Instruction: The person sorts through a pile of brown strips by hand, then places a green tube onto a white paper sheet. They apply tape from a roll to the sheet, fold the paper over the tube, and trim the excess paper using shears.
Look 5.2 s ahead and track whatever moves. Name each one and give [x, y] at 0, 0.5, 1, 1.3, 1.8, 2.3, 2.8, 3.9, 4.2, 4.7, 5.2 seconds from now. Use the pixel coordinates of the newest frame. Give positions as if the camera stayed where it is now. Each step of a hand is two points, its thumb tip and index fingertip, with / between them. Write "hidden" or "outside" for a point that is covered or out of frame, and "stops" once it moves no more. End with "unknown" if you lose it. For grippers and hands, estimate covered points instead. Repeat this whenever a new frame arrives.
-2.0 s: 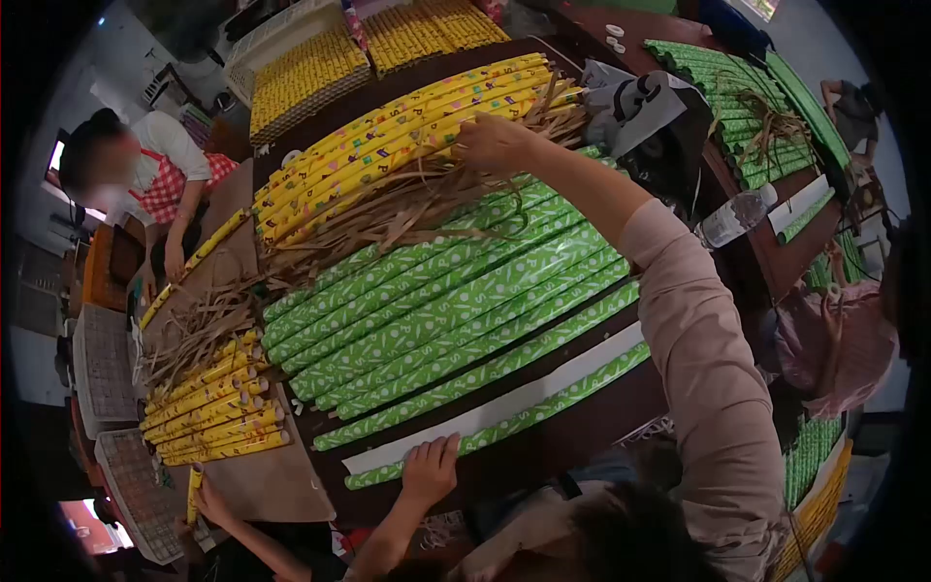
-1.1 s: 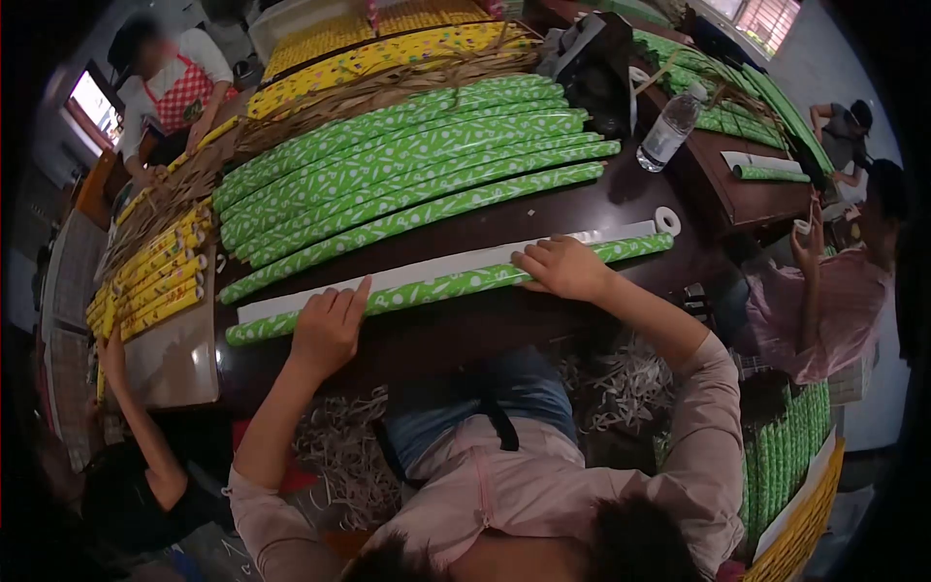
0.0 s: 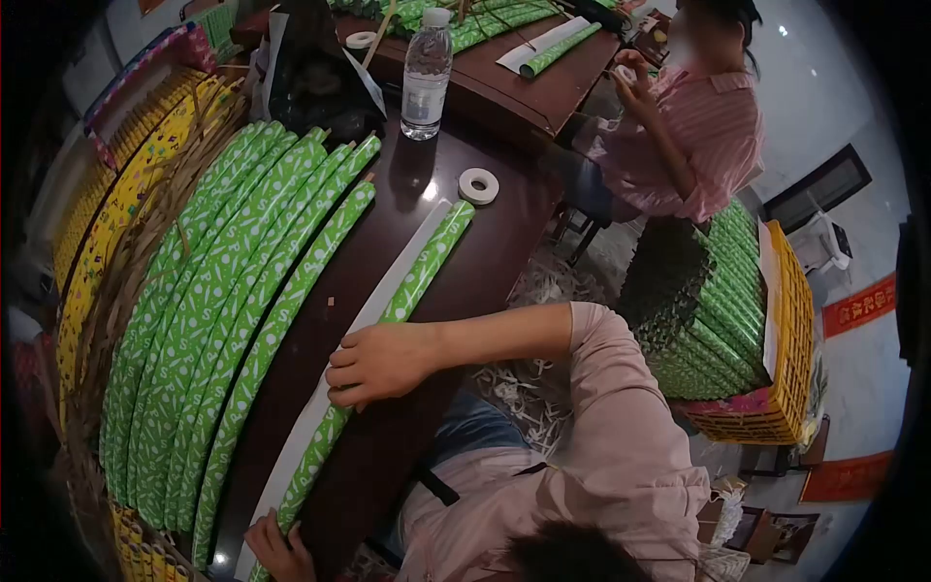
green patterned wrapping paper roll: [364, 367] [382, 365] [396, 367] [387, 377] [381, 395] [354, 469] [350, 475] [316, 502] [303, 509] stops
white tape roll: [477, 185] [477, 185] [477, 185] [477, 185] [468, 176] [295, 453] [277, 506] [283, 552] [285, 545] [299, 543] [307, 530]
left hand: [280, 522]/[260, 500] [291, 521]/[273, 503] [297, 521]/[283, 508] [286, 521]/[279, 515] [309, 538]/[299, 513] [338, 512]/[319, 491] [344, 511]/[322, 495] [314, 572]/[285, 558] [309, 564]/[277, 564] [303, 572]/[293, 576] [290, 569]/[291, 578]
right hand: [362, 410]/[341, 395] [377, 412]/[359, 390] [390, 414]/[374, 389] [440, 219]/[441, 201] [459, 179]/[481, 176] [278, 425]/[276, 430] [253, 485]/[267, 500] [306, 565]/[290, 554] [310, 564]/[288, 553] [321, 562]/[295, 547] [306, 549]/[296, 547]

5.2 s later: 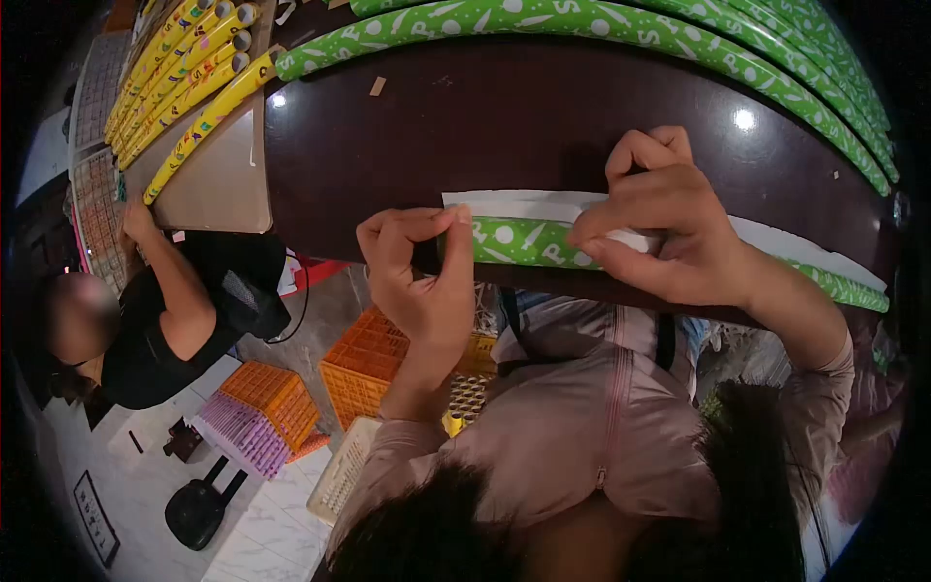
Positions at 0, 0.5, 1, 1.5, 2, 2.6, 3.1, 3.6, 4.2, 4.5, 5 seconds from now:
green patterned wrapping paper roll: [698, 253] [695, 255] [698, 259] [700, 259] [703, 258] [707, 261] [689, 255] [688, 262] [742, 267] [763, 272] [764, 272]
white tape roll: [628, 242] [636, 233] [632, 234] [628, 230] [626, 230] [625, 232] [625, 234] [691, 236] [825, 271] [820, 267] [815, 259]
left hand: [462, 215]/[447, 228] [446, 209]/[436, 215] [450, 204]/[436, 212] [445, 198]/[435, 204] [444, 198]/[439, 202] [460, 212]/[469, 187] [539, 246]/[541, 201] stops
right hand: [598, 257]/[589, 236] [607, 235]/[604, 219] [610, 224]/[606, 215] [605, 218]/[602, 211] [605, 217]/[604, 212] [601, 221]/[604, 216] [601, 222]/[605, 214] [677, 252]/[681, 200] [803, 250]/[822, 254] [800, 246]/[821, 254] [797, 241]/[819, 251]

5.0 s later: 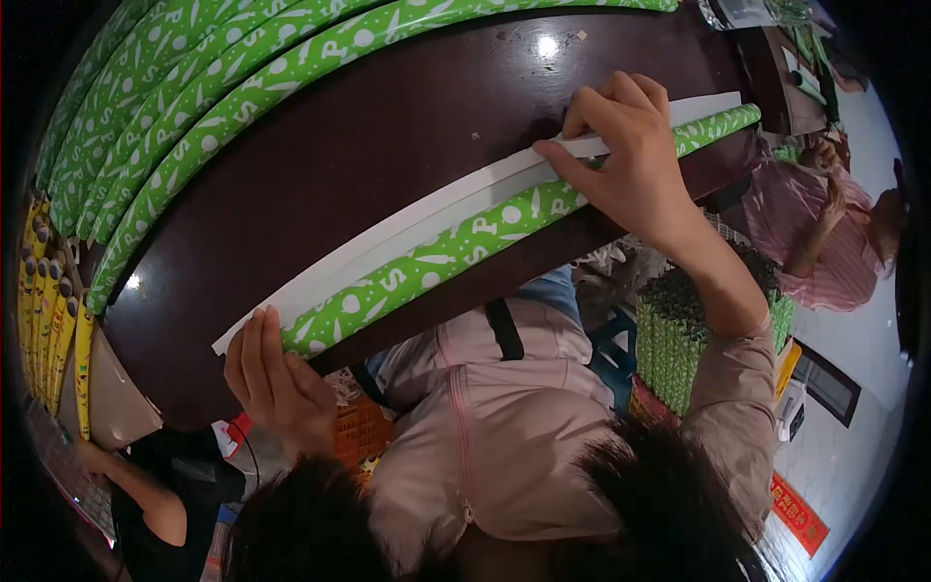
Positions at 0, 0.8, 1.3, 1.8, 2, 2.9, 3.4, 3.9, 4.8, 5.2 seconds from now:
green patterned wrapping paper roll: [495, 227] [482, 233] [504, 226] [500, 222] [523, 211] [548, 211] [576, 198] stops
white tape roll: [589, 145] [578, 149] [577, 148] [577, 148] [558, 159] [723, 125] [715, 127] [739, 144] [711, 123] [708, 122]
left hand: [280, 355]/[266, 310] [293, 349]/[270, 309] [488, 280]/[425, 215] [541, 230]/[529, 177] [510, 239]/[505, 192] [466, 261]/[477, 199] [457, 261]/[480, 200] [452, 261]/[474, 200] [456, 258]/[475, 201] [459, 260]/[477, 203]
right hand: [552, 146]/[582, 135] [548, 143]/[578, 134] [550, 143]/[578, 134] [548, 141]/[576, 135] [529, 150]/[561, 144] [701, 125]/[712, 124] [687, 126]/[711, 122] [715, 147]/[738, 140] [687, 120]/[710, 116] [685, 117]/[707, 112]

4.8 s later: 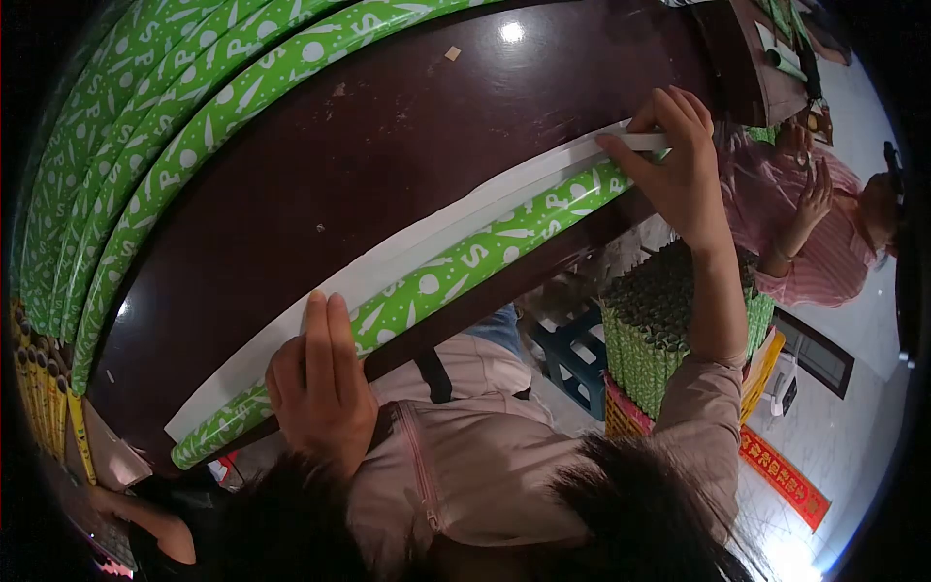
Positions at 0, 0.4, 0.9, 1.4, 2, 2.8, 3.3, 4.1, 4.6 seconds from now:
green patterned wrapping paper roll: [444, 274] [449, 272] [450, 272] [449, 276] [417, 300] [514, 232] [558, 209] stops
white tape roll: [646, 141] [642, 140] [637, 142] [624, 153] [602, 156] [677, 136] [713, 119] [709, 120] [705, 118]
left hand: [330, 351]/[332, 301] [334, 352]/[334, 302] [334, 357]/[331, 299] [346, 372]/[323, 318] [540, 272]/[499, 223] [578, 237]/[558, 166] [571, 235]/[552, 166] [570, 243]/[543, 184] [570, 243]/[542, 184]
right hand: [613, 140]/[644, 132] [610, 135]/[640, 128] [608, 135]/[640, 131] [599, 147]/[631, 139] [576, 147]/[610, 145] [662, 152]/[676, 134] [699, 125]/[708, 117] [684, 119]/[701, 112] [681, 116]/[700, 111]

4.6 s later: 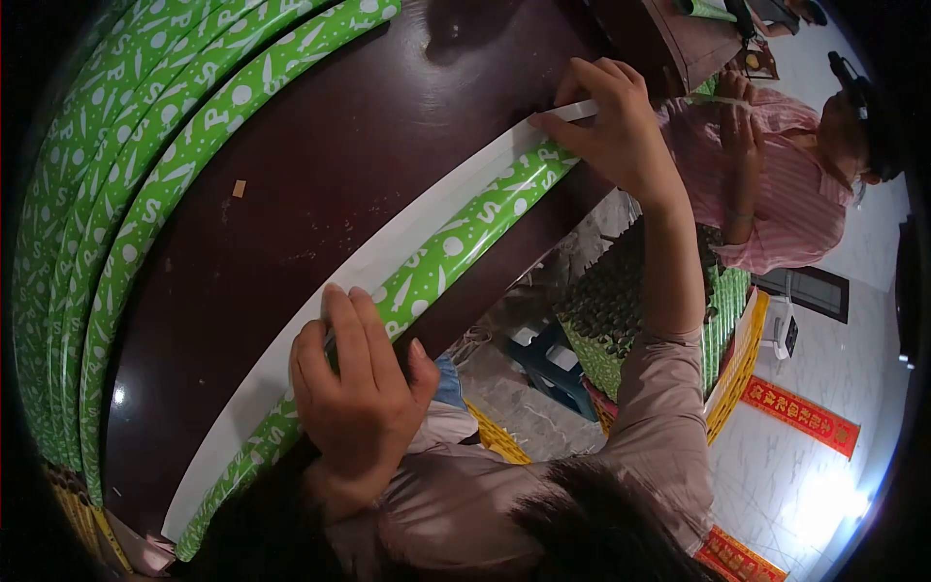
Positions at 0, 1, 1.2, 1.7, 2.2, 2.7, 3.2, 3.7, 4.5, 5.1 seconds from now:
green patterned wrapping paper roll: [381, 313] [336, 378] [299, 414] [271, 411] [255, 432] [298, 405] [311, 386] [328, 391] [333, 376] [356, 344]
white tape roll: [577, 111] [589, 127] [574, 108] [569, 102] stops
left hand: [402, 345]/[350, 294] [364, 366]/[357, 318] [364, 370]/[353, 326] [375, 355]/[347, 332] [303, 446]/[272, 424] [235, 470]/[217, 450] [250, 463]/[203, 438] [263, 448]/[238, 413] [337, 266]/[339, 230] [494, 153]/[480, 142]
right hand: [543, 121]/[568, 104] [570, 132]/[587, 113] [569, 117]/[581, 101] [425, 339]/[401, 279] [428, 301]/[422, 253] [403, 346]/[388, 312] [388, 346]/[389, 311] [393, 352]/[379, 318] [394, 349]/[382, 316] [394, 349]/[382, 326]

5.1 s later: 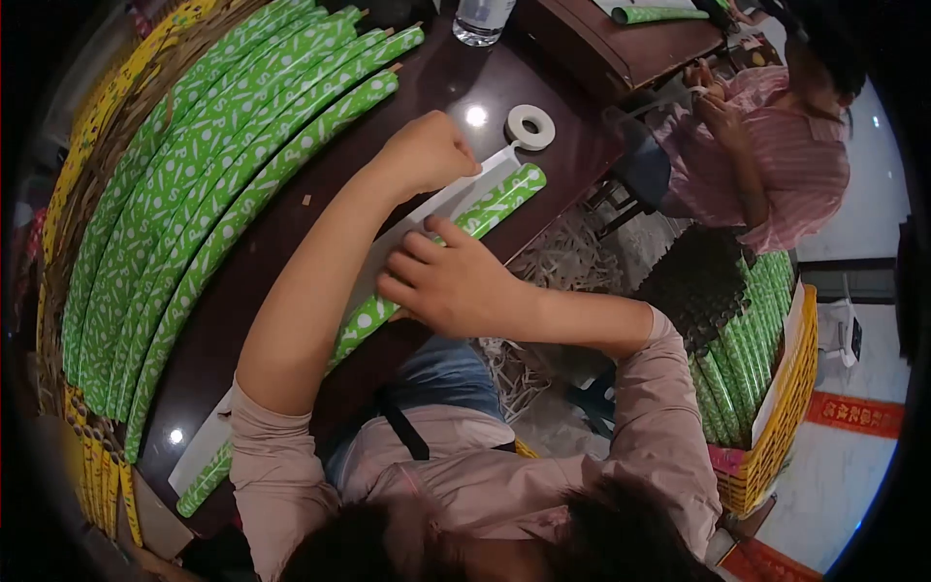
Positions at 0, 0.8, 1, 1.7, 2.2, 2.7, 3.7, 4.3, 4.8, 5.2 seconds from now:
green patterned wrapping paper roll: [378, 306] [403, 281] [401, 283] [415, 268] [389, 293] [362, 323] [254, 422] [263, 417] [286, 391] [317, 365]
left hand: [469, 169]/[463, 166] [501, 153]/[495, 143] [505, 153]/[499, 145] [506, 149]/[499, 153] [507, 149]/[496, 145] [512, 113]/[501, 113] [232, 462]/[217, 446] [225, 465]/[215, 449] [222, 458]/[216, 448] [237, 459]/[221, 435]
right hand: [406, 312]/[392, 284] [526, 150]/[518, 133] [527, 151]/[521, 142] [534, 156]/[535, 154] [524, 133]/[517, 109] [451, 294]/[428, 255] [375, 327]/[346, 273] [345, 348]/[314, 320] [343, 341]/[322, 323] [331, 386]/[308, 356]

